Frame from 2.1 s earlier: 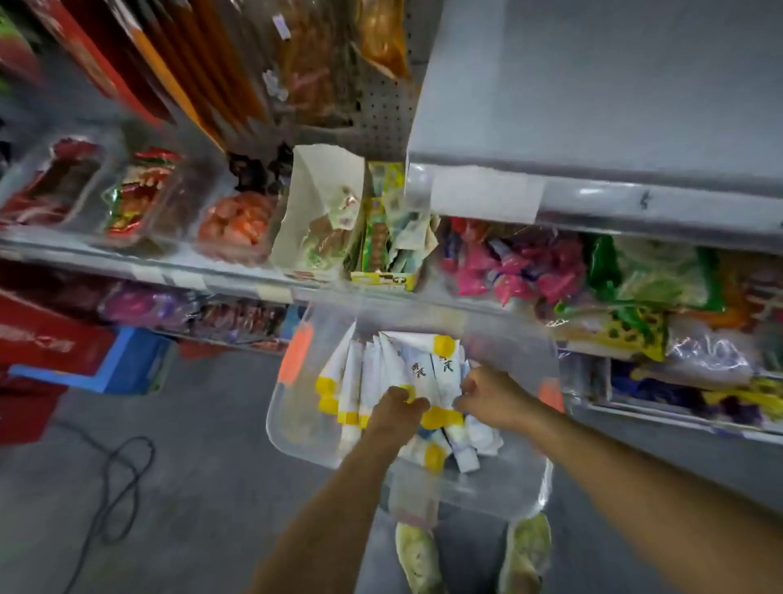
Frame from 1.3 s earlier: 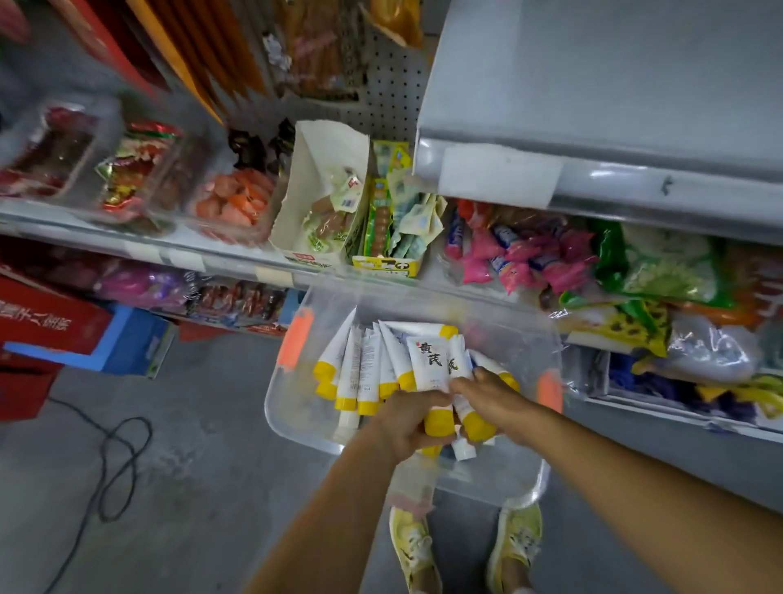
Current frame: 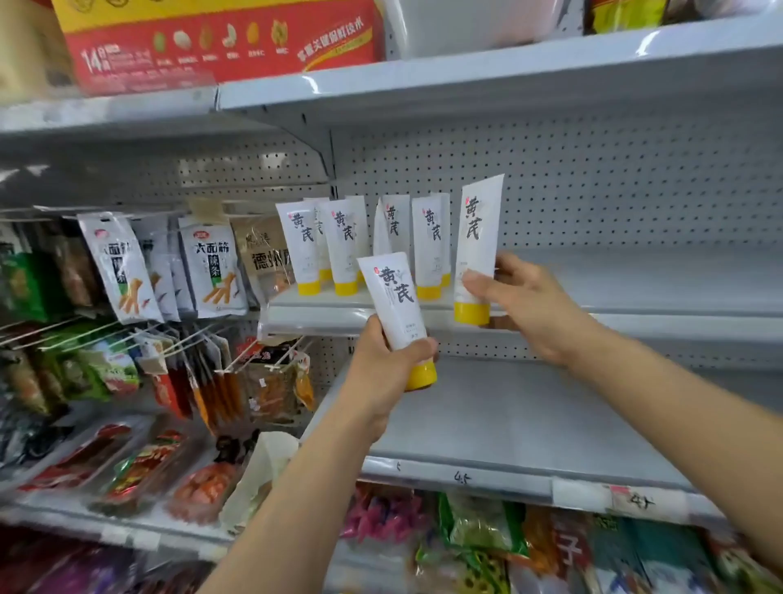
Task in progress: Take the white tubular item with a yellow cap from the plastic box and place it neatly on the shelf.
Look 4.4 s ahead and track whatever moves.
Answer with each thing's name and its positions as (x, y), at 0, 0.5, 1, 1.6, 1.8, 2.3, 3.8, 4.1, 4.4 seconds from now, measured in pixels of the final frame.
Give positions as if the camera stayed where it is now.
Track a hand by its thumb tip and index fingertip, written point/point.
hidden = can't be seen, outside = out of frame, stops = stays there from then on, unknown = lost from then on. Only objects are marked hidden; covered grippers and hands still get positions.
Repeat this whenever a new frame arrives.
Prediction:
white tube with yellow cap: (477, 249) (478, 238) (480, 233) (502, 209) stops
white tube with yellow cap: (399, 318) (411, 280) (411, 275) (423, 265) (439, 256) (478, 243) hidden hidden hidden
left hand: (432, 344)/(414, 317) (444, 305)/(421, 284) (441, 299)/(417, 275) (436, 276)/(426, 262) (443, 274)/(438, 262) (438, 302)/(432, 286) (316, 576)/(311, 574) outside outside
right hand: (465, 277)/(461, 264) (470, 268)/(475, 249) (472, 263)/(478, 243) (428, 303)/(432, 286) (434, 300)/(441, 282) (466, 276)/(479, 256) (352, 580)/(357, 573) outside outside

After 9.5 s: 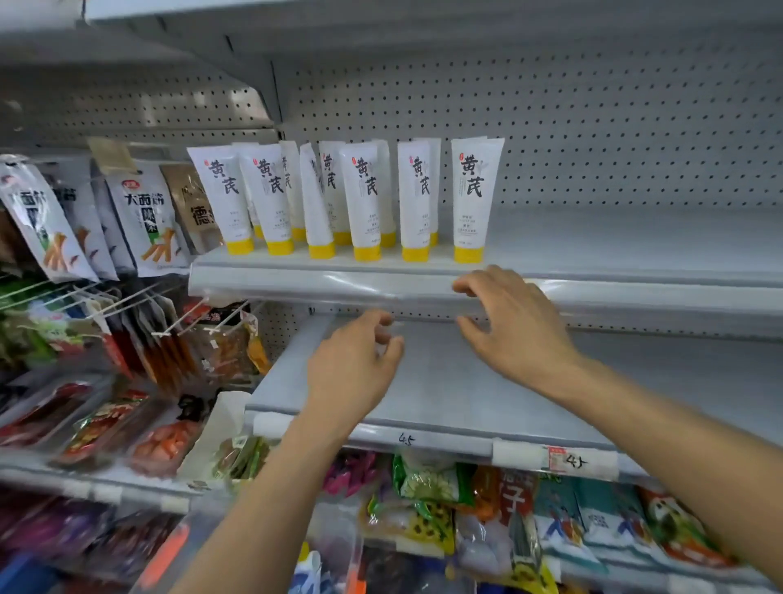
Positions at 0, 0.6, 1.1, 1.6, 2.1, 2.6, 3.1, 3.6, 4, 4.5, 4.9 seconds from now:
white tube with yellow cap: hidden (283, 557) (283, 557) (268, 567) (273, 564) (377, 502) (494, 342) (547, 184) (526, 192) (528, 191) (518, 179)
white tube with yellow cap: hidden hidden (213, 572) (224, 584) (232, 572) (330, 479) (438, 349) (478, 267) (462, 252) (448, 255) (475, 238)
left hand: (399, 333)/(392, 314) (215, 517)/(213, 511) outside outside (233, 561)/(235, 572) (375, 504)/(351, 490) (453, 355)/(461, 342) (509, 276)/(483, 245) (492, 255)/(465, 228) (454, 257)/(470, 240) (482, 250)/(490, 222)
right hand: (461, 315)/(457, 285) (281, 497)/(282, 489) (281, 561)/(286, 542) (261, 585)/(278, 574) outside (390, 566)/(385, 544) (515, 406)/(498, 365) (535, 231)/(549, 203) (514, 232)/(524, 202) (531, 213)/(543, 198) (474, 288)/(477, 277)

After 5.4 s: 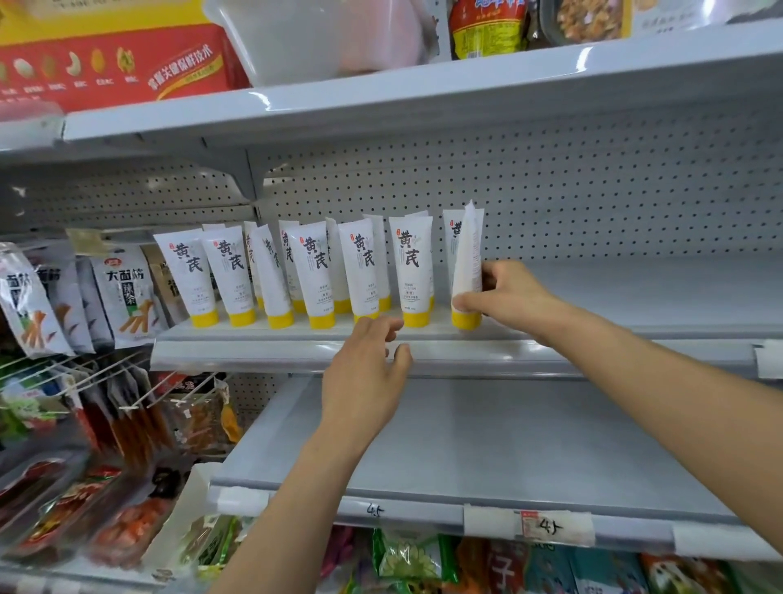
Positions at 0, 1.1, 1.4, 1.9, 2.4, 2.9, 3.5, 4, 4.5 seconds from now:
white tube with yellow cap: hidden hidden hidden hidden outside outside outside (415, 577) (566, 379)
white tube with yellow cap: hidden hidden hidden hidden outside outside outside outside (519, 431)
left hand: (402, 341)/(402, 316) (398, 378)/(397, 356) (368, 459)/(363, 435) outside outside outside outside (411, 586)/(383, 549) (542, 421)/(495, 357)
right hand: (454, 303)/(455, 284) (471, 334)/(478, 295) (430, 457)/(428, 418) outside/(281, 587) outside outside outside outside (563, 427)/(558, 397)

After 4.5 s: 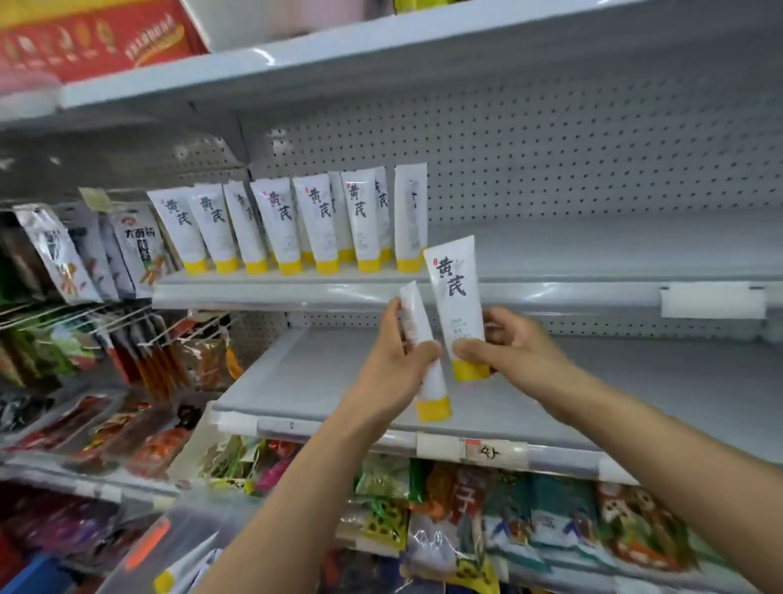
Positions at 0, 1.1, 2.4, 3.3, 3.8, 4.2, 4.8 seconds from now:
white tube with yellow cap: (459, 306) (462, 211) (469, 193) stops
white tube with yellow cap: (423, 350) (406, 298) (461, 224) (467, 227) (456, 222) stops
left hand: (438, 341)/(410, 290) (414, 276)/(375, 237) (415, 281)/(411, 261) (416, 291)/(410, 277) (383, 394)/(376, 375) (222, 500)/(223, 487) (177, 571)/(175, 555)
right hand: (452, 344)/(456, 323) (449, 242)/(466, 218) (428, 251)/(447, 232) (450, 258)/(468, 233) (409, 384)/(407, 364) (243, 478)/(243, 471) outside

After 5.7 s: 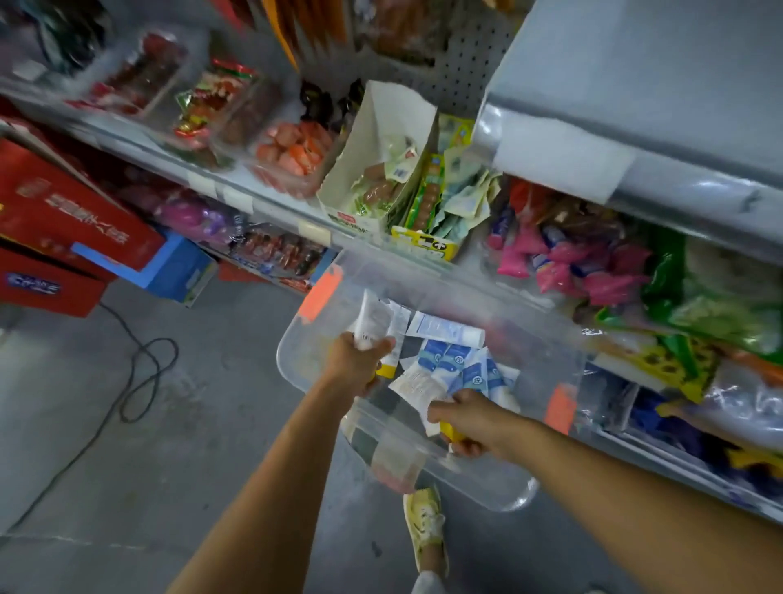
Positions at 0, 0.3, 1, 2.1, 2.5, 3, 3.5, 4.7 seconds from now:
white tube with yellow cap: (425, 398) (605, 416) hidden hidden hidden hidden hidden hidden
white tube with yellow cap: (371, 326) (497, 389) hidden hidden hidden hidden hidden hidden
left hand: (388, 336)/(375, 348) (528, 426)/(526, 413) unknown
right hand: (431, 415)/(438, 419) (582, 423)/(579, 422) unknown

